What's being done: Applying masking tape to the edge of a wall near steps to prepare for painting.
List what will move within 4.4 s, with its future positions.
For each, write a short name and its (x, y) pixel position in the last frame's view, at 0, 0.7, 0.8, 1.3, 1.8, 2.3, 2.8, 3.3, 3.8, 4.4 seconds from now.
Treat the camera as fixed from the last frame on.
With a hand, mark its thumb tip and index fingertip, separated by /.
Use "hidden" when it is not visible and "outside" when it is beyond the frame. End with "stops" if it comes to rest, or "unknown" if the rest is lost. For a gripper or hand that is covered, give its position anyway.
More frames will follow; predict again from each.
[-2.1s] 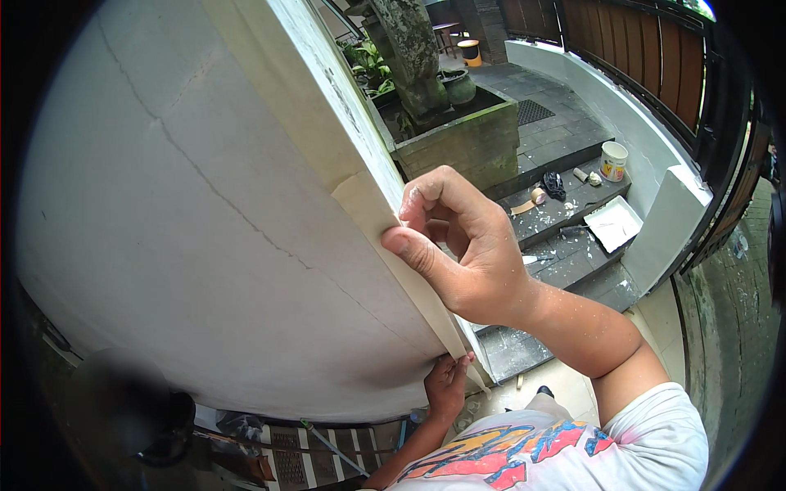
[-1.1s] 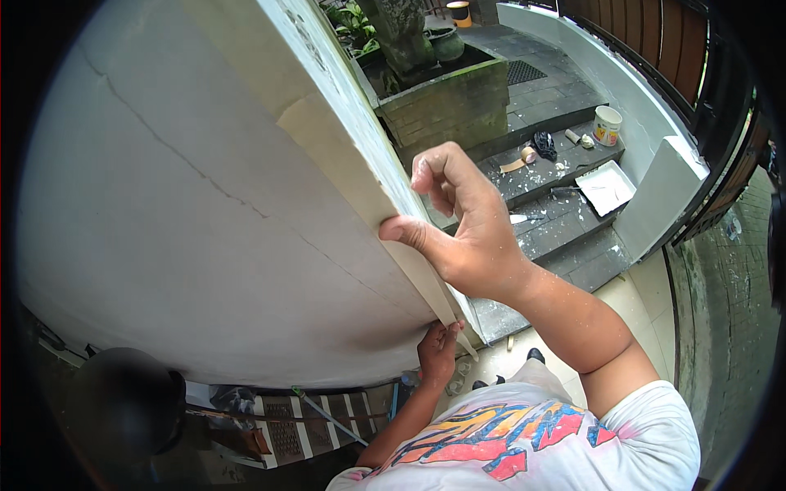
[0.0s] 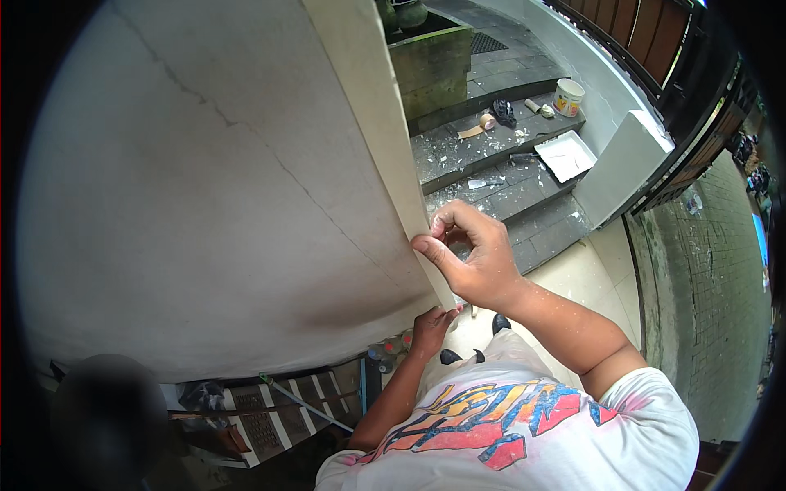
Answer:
beige masking tape strip: (415, 227) (396, 198) (401, 211) (389, 223) (390, 224) (384, 212) (387, 214) (392, 222) (391, 221) (385, 212)
left hand: (456, 312)/(457, 309) (390, 223)/(380, 201) (385, 176)/(376, 147) (386, 195)/(355, 163) (380, 202)/(349, 169) (379, 211)/(350, 181) (359, 201)/(340, 183) (372, 219)/(337, 184) (361, 224)/(343, 183) (360, 201)/(345, 188)
right hand: (416, 246)/(438, 236) (412, 229)/(423, 223) (409, 233)/(422, 227) (396, 251)/(419, 240) (388, 262)/(414, 266) (392, 251)/(415, 264) (395, 239)/(417, 253) (394, 239)/(411, 236) (401, 248)/(417, 238) (392, 244)/(411, 232)

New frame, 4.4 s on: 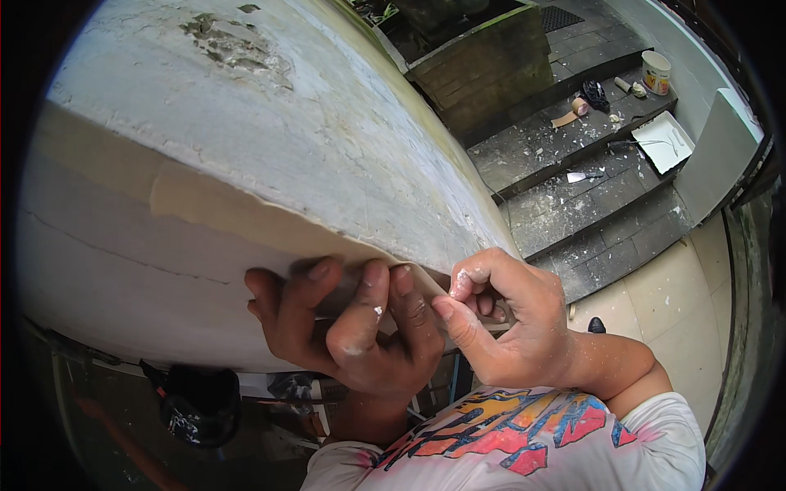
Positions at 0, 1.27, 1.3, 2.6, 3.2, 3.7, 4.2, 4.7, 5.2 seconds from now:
beige masking tape strip: (424, 282) (433, 275) (434, 275) (453, 291) (453, 298) (454, 291) (455, 287) (453, 285) (521, 306)
left hand: (392, 279)/(371, 272) (423, 271)/(370, 265) (422, 272)/(369, 266) (440, 291)/(358, 252) (436, 294)/(352, 254) (437, 288)/(363, 251) (435, 286)/(356, 251) (441, 281)/(357, 249) (447, 273)/(347, 237)
right hand: (438, 307)/(458, 295) (440, 292)/(456, 280) (440, 292)/(456, 280) (463, 303)/(476, 294) (465, 315)/(479, 306) (465, 301)/(475, 291) (456, 305)/(470, 296) (450, 305)/(458, 300) (506, 323)/(522, 312)

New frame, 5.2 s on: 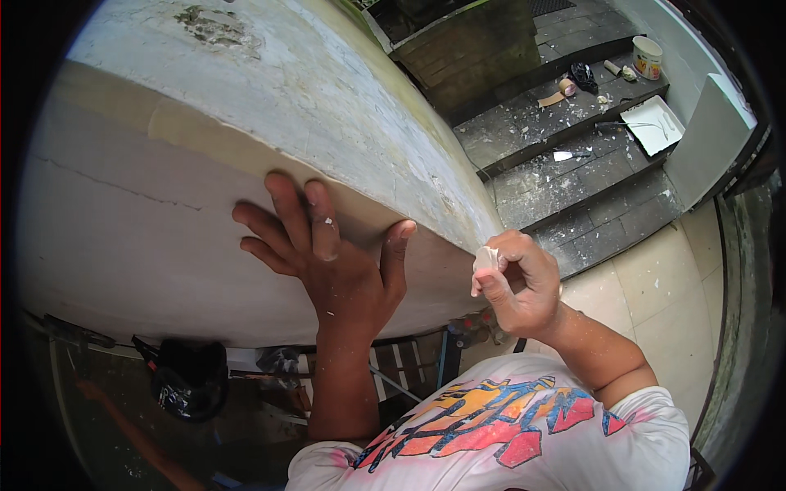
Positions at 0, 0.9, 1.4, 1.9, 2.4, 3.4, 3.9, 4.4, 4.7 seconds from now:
beige masking tape strip: (486, 261) (555, 327) (543, 344) (459, 281) (438, 260) (426, 263) (422, 263) (418, 269) (416, 268)
left hand: (410, 224)/(305, 177) (520, 342)/(462, 295) (521, 345)/(515, 331) (422, 257)/(421, 254) (400, 242)/(373, 252) (389, 251)/(367, 269) (395, 249)/(353, 268) (376, 251)/(354, 260) (378, 251)/(357, 261)
right hand: (471, 277)/(488, 268) (541, 314)/(561, 300) (533, 347)/(555, 313) (493, 315)/(484, 315) (480, 285)/(487, 281) (468, 277)/(477, 276) stops

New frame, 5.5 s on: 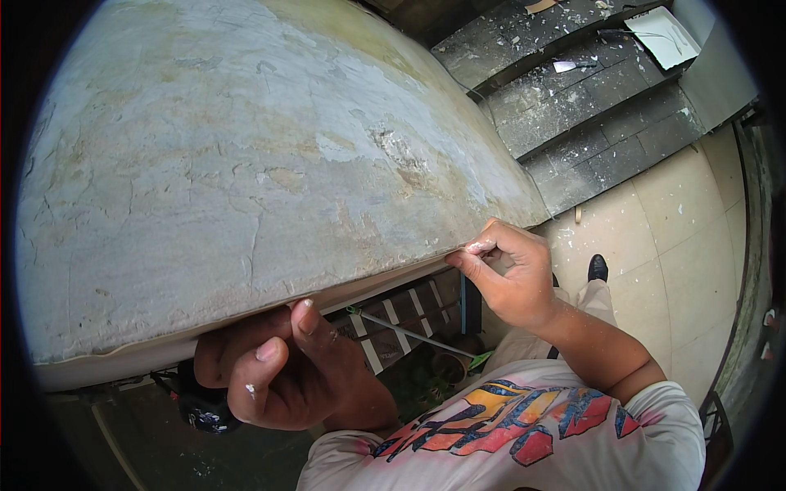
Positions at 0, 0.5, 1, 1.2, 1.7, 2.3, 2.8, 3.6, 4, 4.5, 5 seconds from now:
beige masking tape strip: (377, 281) (385, 267) (420, 233) (434, 233) (420, 245) (431, 257) (435, 224) (486, 177) (477, 185) (475, 171) (485, 188)
left hand: (294, 306)/(254, 345) (299, 285)/(274, 325) (444, 276)/(438, 242) (446, 262)/(426, 232) (453, 251)/(419, 236) (465, 240)/(405, 250) (475, 275)/(437, 269) (519, 264)/(514, 257) (526, 258)/(522, 253) (510, 217)/(509, 217) (515, 217)/(516, 217)
right hand: (461, 255)/(472, 257) (458, 249)/(470, 254) (463, 232)/(483, 239) (469, 230)/(490, 237) (473, 233)/(485, 233) (505, 233)/(511, 227) (518, 236)/(522, 231) (462, 242)/(443, 156) (435, 221)/(389, 132) (451, 213)/(400, 126) (447, 220)/(394, 116)

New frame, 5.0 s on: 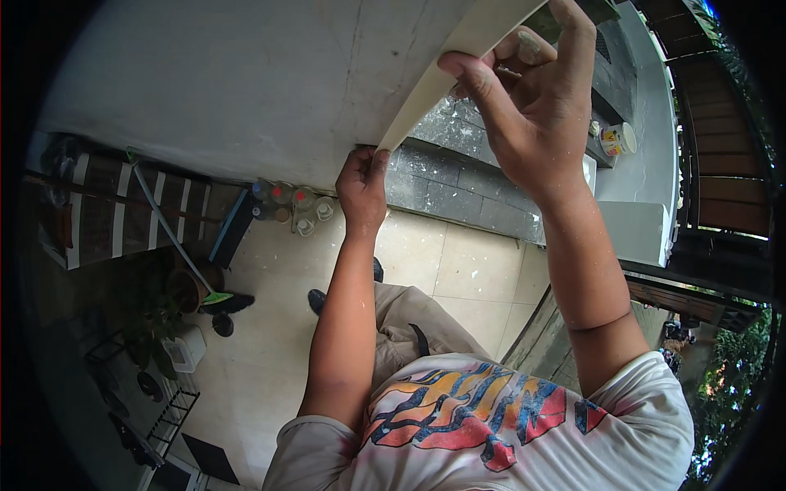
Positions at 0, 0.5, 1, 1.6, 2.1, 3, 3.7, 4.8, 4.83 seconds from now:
beige masking tape strip: (427, 92) (436, 90) (431, 97) (431, 121) (439, 108) (390, 122) (387, 131) (392, 127) (392, 127)
left hand: (384, 154)/(381, 156) (393, 150)/(389, 151) (392, 147)/(388, 151) (394, 161)/(391, 168) (397, 154)/(396, 164) (381, 155)/(381, 163) stops
right hand: (453, 54)/outside (489, 77)/(616, 6) (442, 95)/(502, 24) (413, 133)/(446, 79) (412, 126)/(448, 67) (386, 148)/(403, 124) (388, 151)/(399, 148) stops

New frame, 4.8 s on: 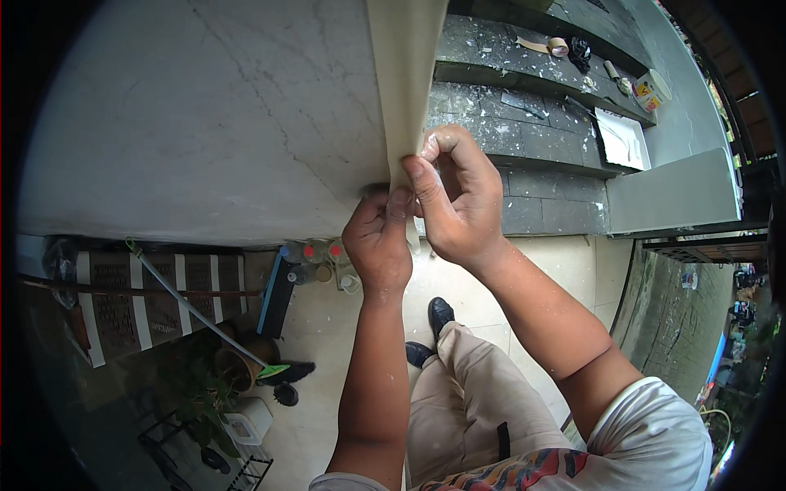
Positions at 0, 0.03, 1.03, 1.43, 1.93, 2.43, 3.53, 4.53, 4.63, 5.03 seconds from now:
beige masking tape strip: (404, 137) (404, 138) (416, 146) (415, 155) (418, 164) (418, 183) (384, 200) (396, 166) (395, 167) (396, 160)
left hand: (401, 190)/(405, 195) (401, 191)/(406, 196) (392, 203)/(410, 204) (396, 204)/(413, 205) (402, 212)/(414, 210) (405, 224)/(416, 223) (381, 222)/(327, 210) (416, 189)/(255, 156) (417, 189)/(257, 156) (423, 181)/(255, 150)
right hand: (408, 169)/(420, 162) (408, 168)/(420, 162) (404, 170)/(424, 150) (403, 179)/(433, 146) (402, 187)/(427, 171) (413, 180)/(430, 177) (404, 175)/(421, 174) (399, 196)/(412, 185) (402, 196)/(412, 185) (406, 192)/(412, 185)

